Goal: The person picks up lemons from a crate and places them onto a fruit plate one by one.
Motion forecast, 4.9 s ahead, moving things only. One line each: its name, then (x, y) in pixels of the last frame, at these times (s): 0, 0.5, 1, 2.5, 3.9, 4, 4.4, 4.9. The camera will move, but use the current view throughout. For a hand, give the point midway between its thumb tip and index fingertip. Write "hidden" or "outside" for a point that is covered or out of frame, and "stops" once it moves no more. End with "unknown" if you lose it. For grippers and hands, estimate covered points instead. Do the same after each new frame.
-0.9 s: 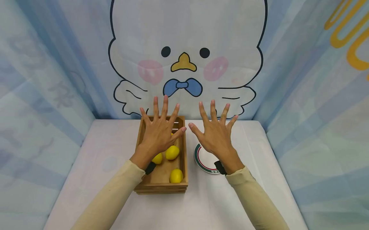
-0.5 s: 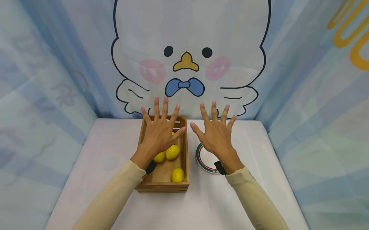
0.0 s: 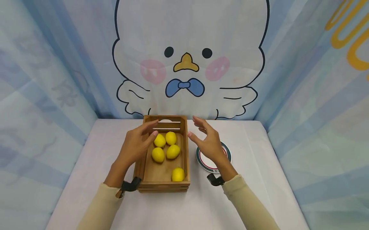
left hand: (160, 126) (141, 140) (145, 147) (144, 147) unknown
right hand: (191, 124) (184, 130) (179, 137) (157, 143) (153, 148) (153, 149) (154, 151) (155, 154)

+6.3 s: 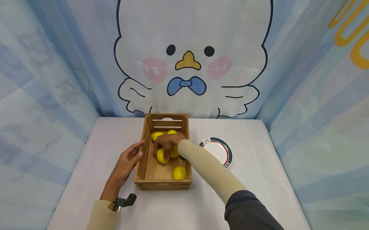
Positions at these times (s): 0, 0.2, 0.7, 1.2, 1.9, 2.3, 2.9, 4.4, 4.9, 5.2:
yellow lemon: (163, 156) (161, 157) (158, 159) (159, 157) (160, 153) (159, 149) (166, 138) (201, 131) (207, 134) (211, 137)
right hand: (160, 157) (159, 157) (157, 159) (157, 157) (158, 153) (158, 148) (166, 137) (203, 130) (208, 133) (212, 136)

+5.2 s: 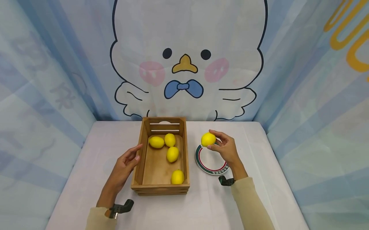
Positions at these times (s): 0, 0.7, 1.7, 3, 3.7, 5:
yellow lemon: (208, 140) (210, 147) (211, 148) (210, 145) stops
right hand: (210, 139) (211, 145) (211, 146) (213, 136) (204, 123) (174, 114)

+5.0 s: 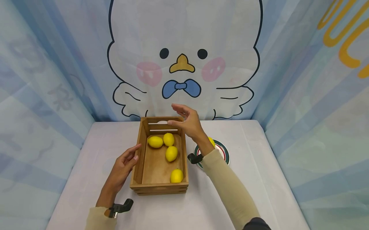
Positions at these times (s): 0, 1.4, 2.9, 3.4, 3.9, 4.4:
right hand: (172, 114) (151, 130) (152, 138) (153, 143) (153, 142) (151, 138)

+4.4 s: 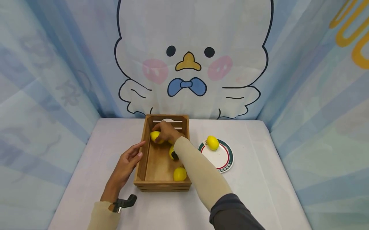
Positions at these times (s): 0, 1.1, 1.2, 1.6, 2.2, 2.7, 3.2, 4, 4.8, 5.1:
yellow lemon: (157, 137) (159, 131) (158, 131) (158, 128) (159, 125) (161, 123) (165, 122) (184, 121) (202, 125) (208, 128)
right hand: (156, 136) (157, 129) (157, 128) (155, 126) (156, 123) (159, 121) (164, 120) (183, 121) (202, 125) (208, 126)

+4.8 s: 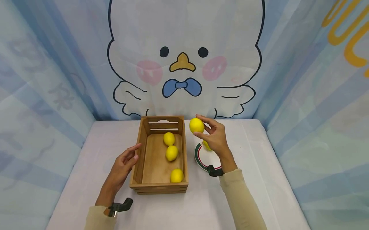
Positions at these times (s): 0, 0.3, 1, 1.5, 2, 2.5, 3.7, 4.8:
yellow lemon: (197, 126) (203, 128) (215, 134) (220, 140) (222, 144) (223, 147) stops
right hand: (197, 125) (203, 127) (215, 132) (220, 137) (221, 140) (222, 143) (221, 143) (221, 131)

